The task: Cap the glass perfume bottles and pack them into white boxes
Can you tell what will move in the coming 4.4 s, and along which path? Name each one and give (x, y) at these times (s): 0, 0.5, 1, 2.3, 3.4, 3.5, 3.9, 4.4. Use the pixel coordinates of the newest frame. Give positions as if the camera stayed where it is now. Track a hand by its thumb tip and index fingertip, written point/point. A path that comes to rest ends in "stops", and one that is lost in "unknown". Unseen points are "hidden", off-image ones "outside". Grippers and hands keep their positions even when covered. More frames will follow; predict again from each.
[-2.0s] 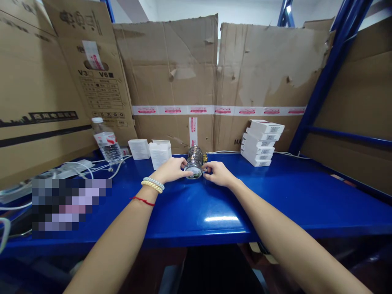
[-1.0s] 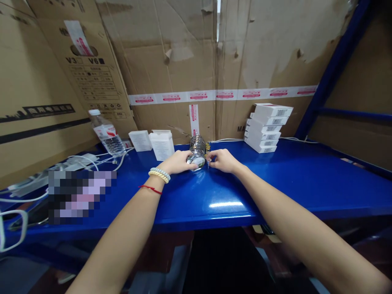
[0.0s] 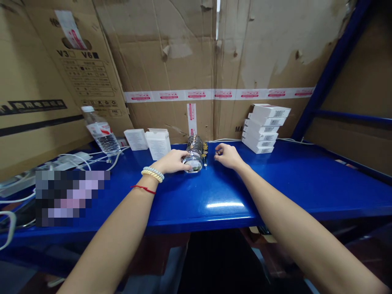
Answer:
round glass perfume bottle: (193, 163) (192, 160) (192, 160) (192, 160) (179, 164) (181, 164) (190, 160) (187, 161)
left hand: (192, 168)/(192, 162) (192, 164)/(184, 153) (172, 144)/(142, 135) (164, 147)/(138, 138) (177, 168)/(176, 160) (178, 169)/(176, 159) (189, 165)/(186, 153) (185, 166)/(185, 151)
right hand: (216, 157)/(214, 152) (206, 165)/(203, 161) (205, 165)/(204, 156) (206, 165)/(203, 158) (205, 162)/(203, 157) (206, 163)/(203, 160) (205, 163)/(202, 160) (205, 164)/(201, 156)

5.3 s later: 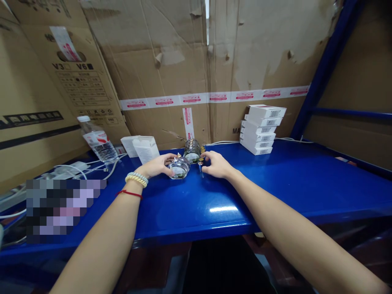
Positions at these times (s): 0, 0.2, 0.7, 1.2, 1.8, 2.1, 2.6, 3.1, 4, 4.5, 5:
round glass perfume bottle: hidden hidden hidden hidden (191, 147) (190, 147) (191, 147) (203, 152) (214, 152) stops
round glass perfume bottle: (179, 169) (182, 167) (186, 166) (181, 168) (185, 167) (186, 167) (186, 166) (186, 166) (189, 161) stops
left hand: (175, 174)/(180, 159) (179, 173)/(181, 158) (186, 173)/(184, 148) (179, 175)/(182, 154) (180, 175)/(183, 152) (181, 175)/(184, 151) (181, 176)/(184, 152) (182, 176)/(184, 151) (188, 168)/(187, 150) (191, 166)/(190, 149) (188, 165)/(181, 150)
right hand: (202, 168)/(200, 158) (202, 165)/(202, 152) (196, 169)/(194, 153) (211, 153)/(207, 150) (193, 152)/(194, 147) (193, 152)/(194, 148) (196, 152)/(197, 147) (204, 152)/(205, 147) (217, 151)/(217, 146) (197, 174)/(204, 164) (202, 165)/(208, 163)

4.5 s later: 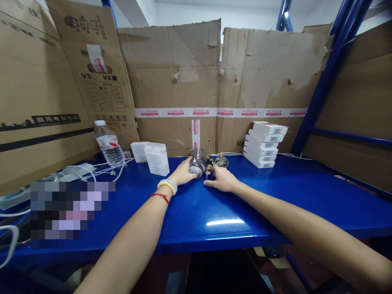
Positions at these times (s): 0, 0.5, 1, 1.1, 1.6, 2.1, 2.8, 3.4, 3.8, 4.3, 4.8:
white perfume box with picture: (157, 159) (157, 159) (157, 159) (157, 159) (158, 158) (187, 148) (207, 175) (205, 177) (219, 176) stops
round glass perfume bottle: (220, 163) (220, 163) (220, 163) (220, 161) (221, 165) (245, 164) stops
gold perfume cap: hidden hidden hidden hidden hidden hidden hidden hidden hidden (254, 146) (248, 152)
left hand: (198, 175)/(198, 158) (195, 173)/(188, 158) (194, 173)/(190, 160) (188, 164)/(186, 156) (172, 159)/(144, 148) (193, 155)/(184, 139) (201, 167)/(199, 151) (204, 168)/(201, 161) (215, 175)/(212, 172) (216, 177)/(213, 162) (215, 178)/(210, 160)
right hand: (204, 183)/(211, 173) (208, 174)/(214, 172) (210, 171)/(217, 171) (219, 164)/(223, 161) (222, 169)/(223, 166) (246, 169)/(248, 165) (224, 167)/(219, 155) (228, 168)/(226, 165) (232, 170)/(229, 166) (251, 145)/(254, 143) (243, 157)/(246, 151)

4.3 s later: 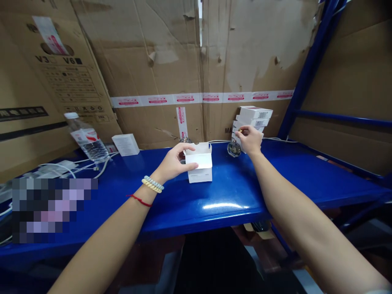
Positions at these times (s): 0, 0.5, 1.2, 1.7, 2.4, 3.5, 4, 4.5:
white perfume box with picture: (200, 164) (199, 165) (202, 167) (204, 169) (210, 169) (205, 163) stops
gold perfume cap: (238, 132) (233, 138) (235, 139) (235, 138) (235, 138) hidden (233, 141) (232, 140)
right hand: (236, 132)/(239, 129) (228, 144)/(232, 137) (231, 148)/(233, 136) (209, 141)/(205, 137) (198, 146)/(208, 148) (229, 139)/(235, 131) (231, 151)/(230, 145) (228, 147)/(230, 146)

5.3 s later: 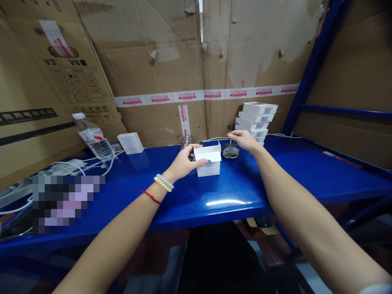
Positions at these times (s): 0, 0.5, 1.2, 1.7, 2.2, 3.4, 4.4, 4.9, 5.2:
white perfume box with picture: (208, 161) (208, 161) (209, 169) (203, 169) (203, 168) (207, 161) stops
round glass perfume bottle: (230, 151) (230, 151) (212, 136) (206, 149) hidden hidden hidden hidden hidden
gold perfume cap: (230, 140) (231, 140) (220, 121) (207, 140) hidden hidden hidden hidden hidden
left hand: (208, 161)/(203, 149) (208, 161)/(202, 148) (208, 156)/(199, 141) (204, 148)/(198, 144) (200, 144)/(198, 147) (201, 150)/(194, 147) (199, 153)/(198, 150) (200, 151)/(190, 154) (199, 152)/(197, 150)
right hand: (228, 135)/(226, 135) (227, 152)/(227, 141) (214, 127)/(217, 119) (208, 150)/(203, 138) (204, 150)/(202, 150) (217, 142)/(220, 148) (208, 146)/(209, 149) (214, 135)/(207, 146) (213, 145)/(206, 143)

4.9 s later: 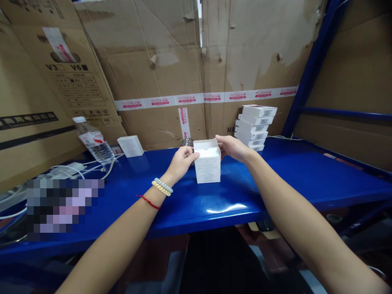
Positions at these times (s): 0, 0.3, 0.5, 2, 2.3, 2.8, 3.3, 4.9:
white perfume box with picture: (208, 164) (207, 165) (207, 165) (208, 166) (208, 167) (208, 168) (208, 168) (128, 150)
left hand: (200, 154)/(190, 157) (199, 155)/(197, 153) (199, 156)/(199, 152) (194, 148)/(197, 155) (199, 154)/(193, 156) (201, 158)/(196, 158) (207, 177)/(207, 151) (143, 154)/(130, 145)
right hand: (214, 138)/(207, 149) (213, 148)/(206, 146) (215, 151)/(207, 146) (212, 156)/(204, 147) (211, 155)/(206, 151) (213, 160)/(208, 155) (218, 168)/(207, 159) (211, 165)/(206, 161)

